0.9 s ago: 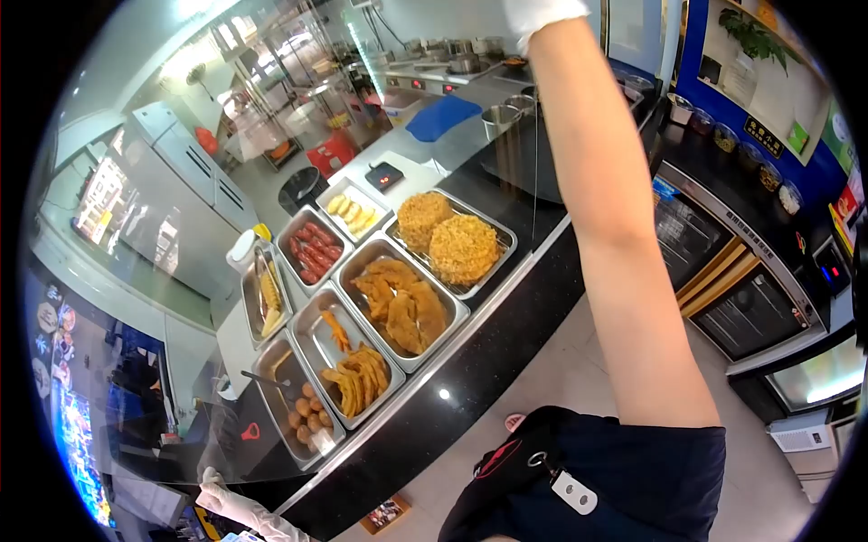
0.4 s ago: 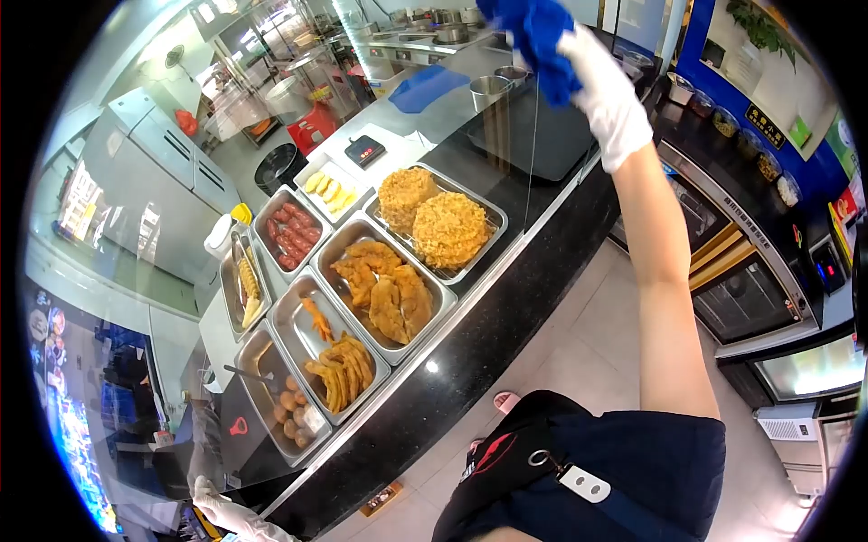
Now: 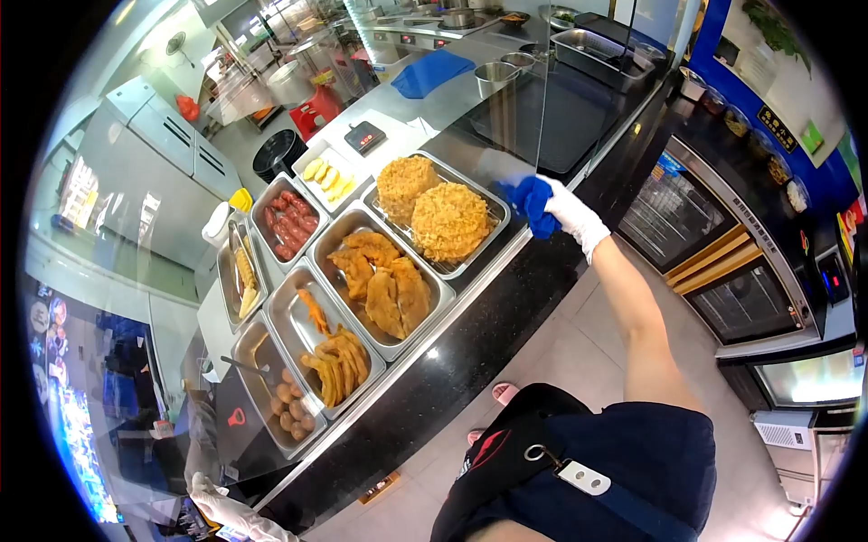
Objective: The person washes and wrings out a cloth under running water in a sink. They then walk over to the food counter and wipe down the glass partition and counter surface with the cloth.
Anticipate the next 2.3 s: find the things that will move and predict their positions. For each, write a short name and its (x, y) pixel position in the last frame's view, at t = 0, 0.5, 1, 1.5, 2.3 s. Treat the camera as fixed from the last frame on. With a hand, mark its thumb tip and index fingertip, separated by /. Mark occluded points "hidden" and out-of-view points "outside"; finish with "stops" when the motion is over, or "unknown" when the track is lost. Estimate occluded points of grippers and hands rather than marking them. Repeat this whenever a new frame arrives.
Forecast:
blue cleaning cloth: (534, 205) (530, 226) (548, 215) (522, 233) (481, 343)
right hand: (531, 208)/(518, 191) (541, 227)/(526, 220) (550, 219)/(545, 200) (507, 249)/(527, 230) (487, 327)/(479, 323)

